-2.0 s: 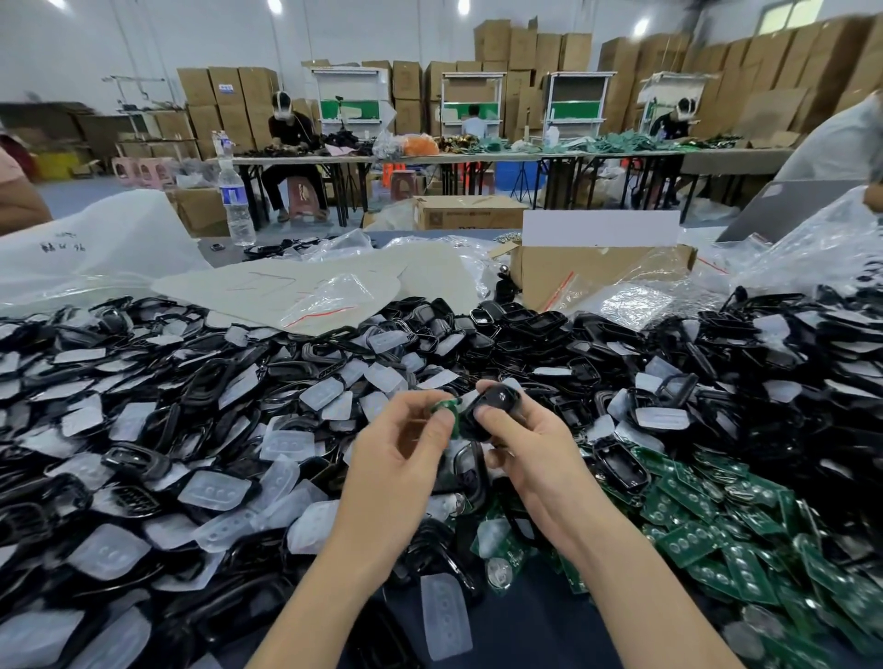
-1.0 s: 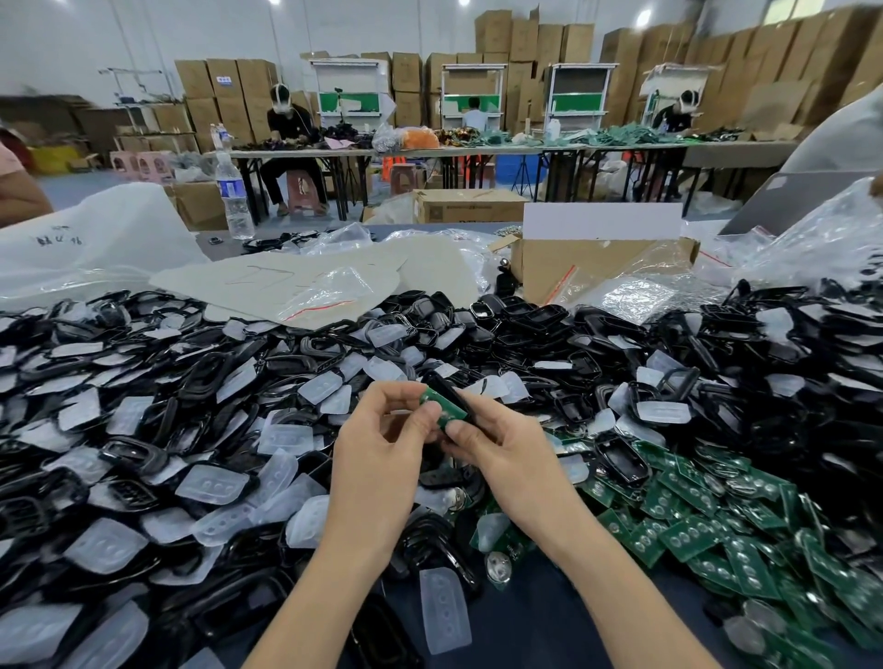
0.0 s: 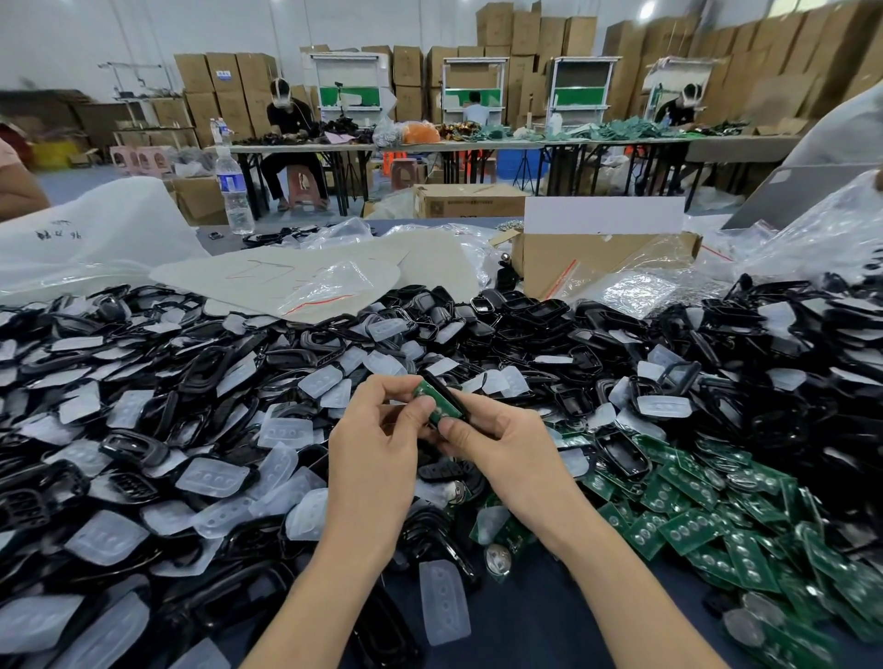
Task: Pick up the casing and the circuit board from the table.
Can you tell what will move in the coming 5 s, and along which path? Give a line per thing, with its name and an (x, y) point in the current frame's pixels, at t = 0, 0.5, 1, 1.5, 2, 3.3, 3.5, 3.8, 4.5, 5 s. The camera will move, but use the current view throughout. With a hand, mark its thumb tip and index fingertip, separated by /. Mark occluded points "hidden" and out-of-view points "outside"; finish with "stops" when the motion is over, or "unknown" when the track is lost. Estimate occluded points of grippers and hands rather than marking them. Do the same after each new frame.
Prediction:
green circuit board: (439, 404) (436, 401) (436, 400) (438, 400) (438, 396) (438, 397) (438, 396) (439, 398) (369, 420) (226, 374)
black casing half: (444, 393) (443, 392) (443, 392) (444, 392) (444, 391) (440, 395) (439, 396) (441, 398) (373, 421) (232, 381)
left hand: (422, 395)/(425, 384) (421, 394)/(424, 384) (422, 391)/(425, 379) (425, 392)/(423, 381) (429, 390)/(422, 380) (430, 391)/(435, 395) (434, 392)/(437, 397) (435, 393)/(442, 399) (353, 417)/(365, 406) (30, 418)/(55, 445)
right hand: (434, 418)/(423, 384) (434, 416)/(424, 390) (439, 420)/(428, 389) (439, 417)/(428, 382) (439, 414)/(426, 385) (439, 409)/(423, 391) (440, 407)/(424, 398) (442, 407)/(425, 398) (369, 424)/(350, 418) (230, 375)/(210, 381)

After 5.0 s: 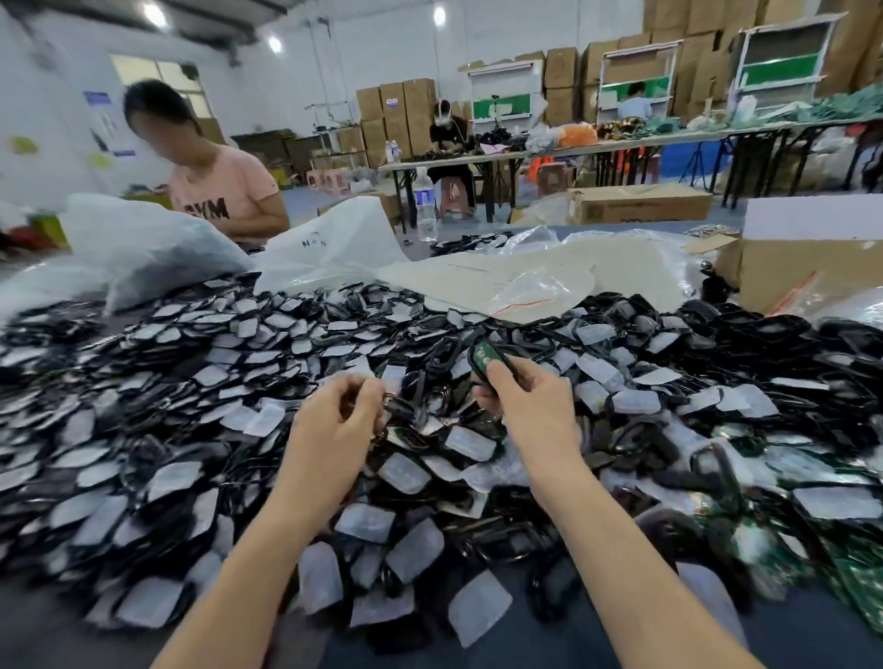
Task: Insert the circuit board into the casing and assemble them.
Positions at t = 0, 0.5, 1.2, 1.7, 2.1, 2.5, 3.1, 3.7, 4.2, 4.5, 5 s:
green circuit board: (488, 360) (483, 370) (483, 365) (511, 359) (606, 396) (701, 414) (703, 420) (696, 422) (702, 426) (703, 425) (692, 434)
black casing half: (493, 367) (487, 376) (486, 371) (510, 364) (605, 407) (701, 426) (699, 438) (691, 439) (697, 440) (699, 438) (696, 445)
black casing half with translucent button pad: hidden hidden hidden (356, 313) (561, 373) (649, 397) (647, 403) (641, 408) (643, 410) (643, 405) (638, 403)
left hand: (375, 377)/(385, 398) (308, 358)/(322, 357) (342, 345)/(307, 351) (363, 312)/(345, 305) (560, 366)/(564, 349) (653, 395)/(656, 379) (631, 387)/(659, 384) (632, 394)/(659, 394) (607, 382)/(640, 385) (625, 391)/(634, 379) (618, 395)/(628, 377)
right hand: (490, 361)/(478, 365) (485, 371)/(480, 369) (485, 364)/(475, 364) (509, 358)/(505, 352) (599, 392)/(582, 364) (663, 401)/(662, 387) (659, 401)/(662, 397) (652, 406)/(647, 402) (659, 403)/(655, 401) stops

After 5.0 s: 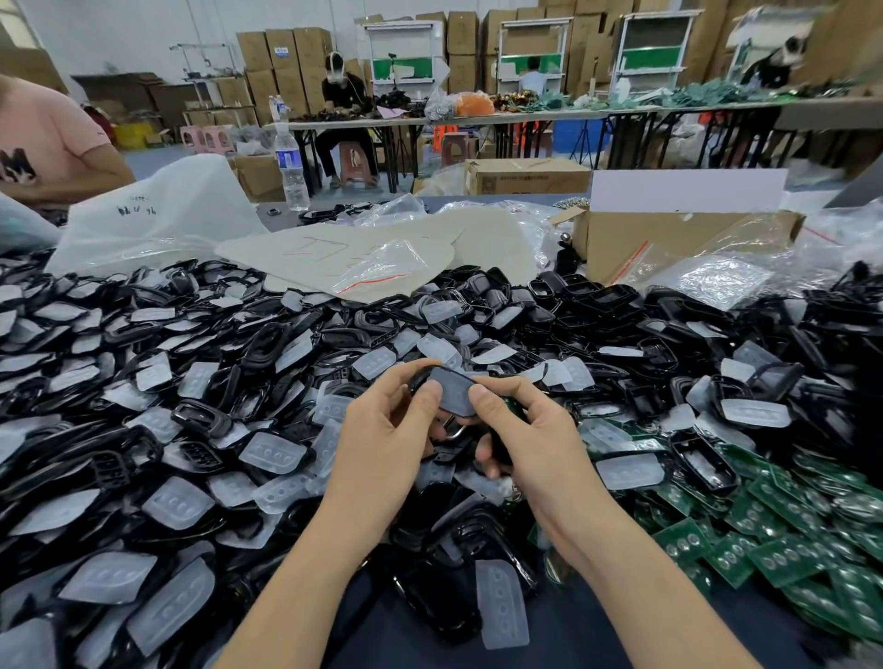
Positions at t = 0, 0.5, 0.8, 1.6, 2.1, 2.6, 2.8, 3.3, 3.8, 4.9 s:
green circuit board: (502, 420) (490, 431) (483, 428) (479, 400) (485, 394) (490, 407) stops
black casing half: (504, 432) (491, 438) (484, 432) (487, 401) (492, 394) (493, 409) stops
black casing half with translucent button pad: (450, 390) (434, 380) (394, 368) (421, 369) (427, 365) (450, 376) (457, 381) (464, 386) stops
left hand: (432, 382)/(440, 362) (441, 382)/(446, 386) (398, 366)/(402, 372) (416, 371)/(424, 332) (420, 370)/(416, 330) (440, 383)/(441, 350) (446, 395)/(447, 353) (454, 398)/(461, 355) (456, 399)/(465, 355) (448, 395)/(455, 352)
right hand: (468, 389)/(463, 388) (466, 385)/(454, 376) (482, 406)/(462, 366) (463, 399)/(452, 375) (462, 395)/(468, 373) (462, 403)/(455, 390) (459, 410)/(447, 393) stops

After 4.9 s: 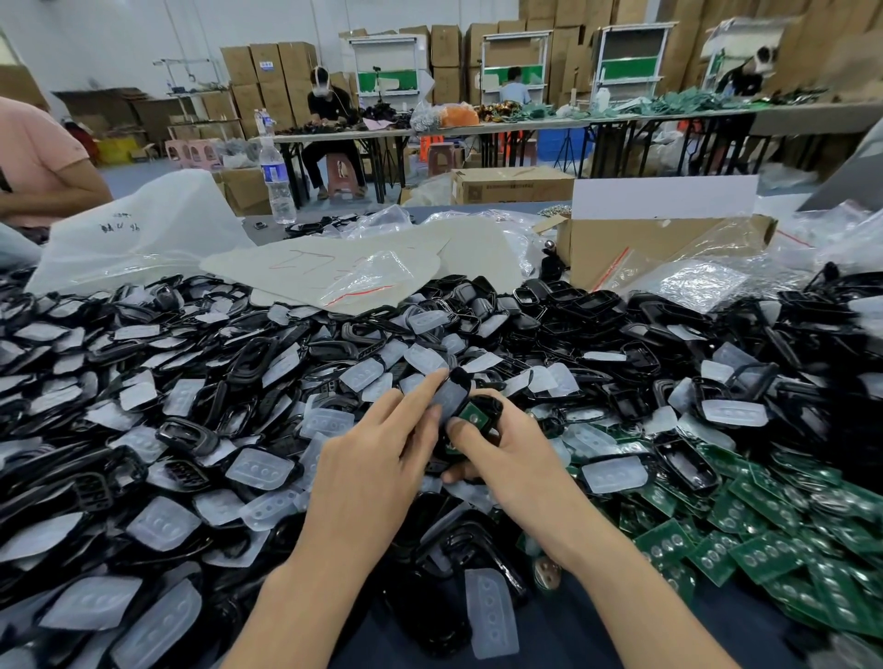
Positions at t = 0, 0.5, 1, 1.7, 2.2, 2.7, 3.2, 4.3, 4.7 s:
black casing half: (476, 421) (477, 419) (495, 408) (496, 413) (488, 424) (490, 420) (487, 420) (483, 393) (467, 397)
black casing half with translucent button pad: (450, 396) (454, 393) (476, 410) (490, 413) (476, 426) (483, 418) (481, 416) (477, 389) (463, 391)
left hand: (434, 406)/(440, 363) (434, 409)/(444, 361) (464, 427)/(479, 379) (486, 426)/(494, 386) (488, 433)/(481, 411) (485, 428)/(481, 424) (485, 429)/(480, 426) (473, 417)/(466, 386) (446, 407)/(452, 396)
right hand: (446, 419)/(432, 409) (443, 410)/(433, 407) (476, 388)/(453, 410) (505, 370)/(462, 396) (490, 375)/(465, 406) (493, 372)/(470, 401) (482, 379)/(467, 411) (487, 387)/(469, 371) (470, 398)/(461, 379)

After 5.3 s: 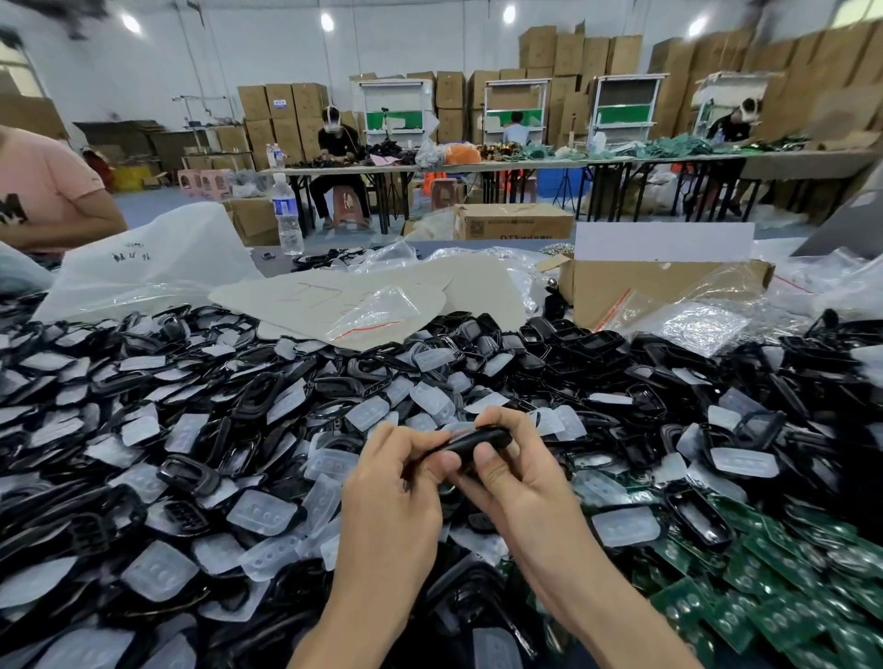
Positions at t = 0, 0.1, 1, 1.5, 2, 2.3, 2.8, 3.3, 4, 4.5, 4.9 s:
black casing half: (473, 444) (475, 444) (467, 441) (459, 452) (465, 449) (467, 448) (472, 450) (474, 450) (449, 459) (473, 439) (468, 443)
black casing half with translucent button pad: (469, 439) (471, 438) (464, 435) (456, 446) (464, 444) (465, 442) (470, 444) (472, 444) (440, 456) (469, 434) (465, 438)
left hand: (442, 454)/(460, 451) (448, 450)/(465, 446) (468, 453)/(469, 423) (452, 464)/(465, 437) (460, 460)/(485, 433) (476, 453)/(479, 424) (455, 452)/(463, 439) (451, 452)/(462, 443) (431, 422)/(449, 429) (441, 447)/(458, 412) (449, 453)/(466, 417)
right hand: (473, 445)/(463, 429) (474, 444)/(467, 428) (507, 424)/(456, 414) (483, 433)/(447, 413) (484, 435)/(449, 418) (487, 433)/(453, 414) (486, 438)/(450, 419) (487, 438)/(451, 420) (456, 449)/(439, 422) (485, 430)/(446, 415) (489, 430)/(441, 421)

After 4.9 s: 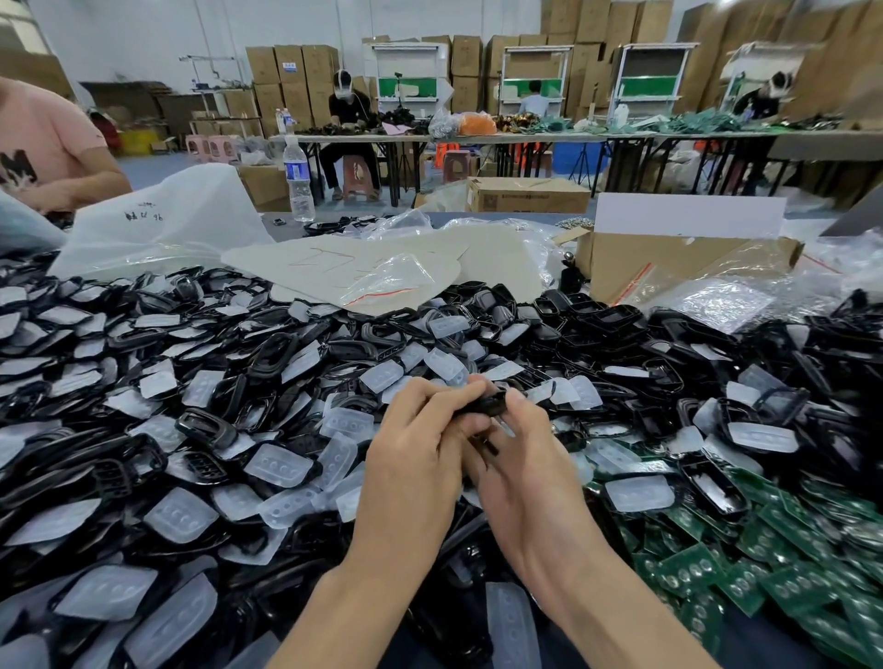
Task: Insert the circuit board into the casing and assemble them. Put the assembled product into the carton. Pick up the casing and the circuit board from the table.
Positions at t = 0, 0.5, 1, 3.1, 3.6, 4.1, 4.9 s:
right hand: (509, 392)/(459, 383) (503, 393)/(456, 386) (493, 405)/(494, 393) unknown

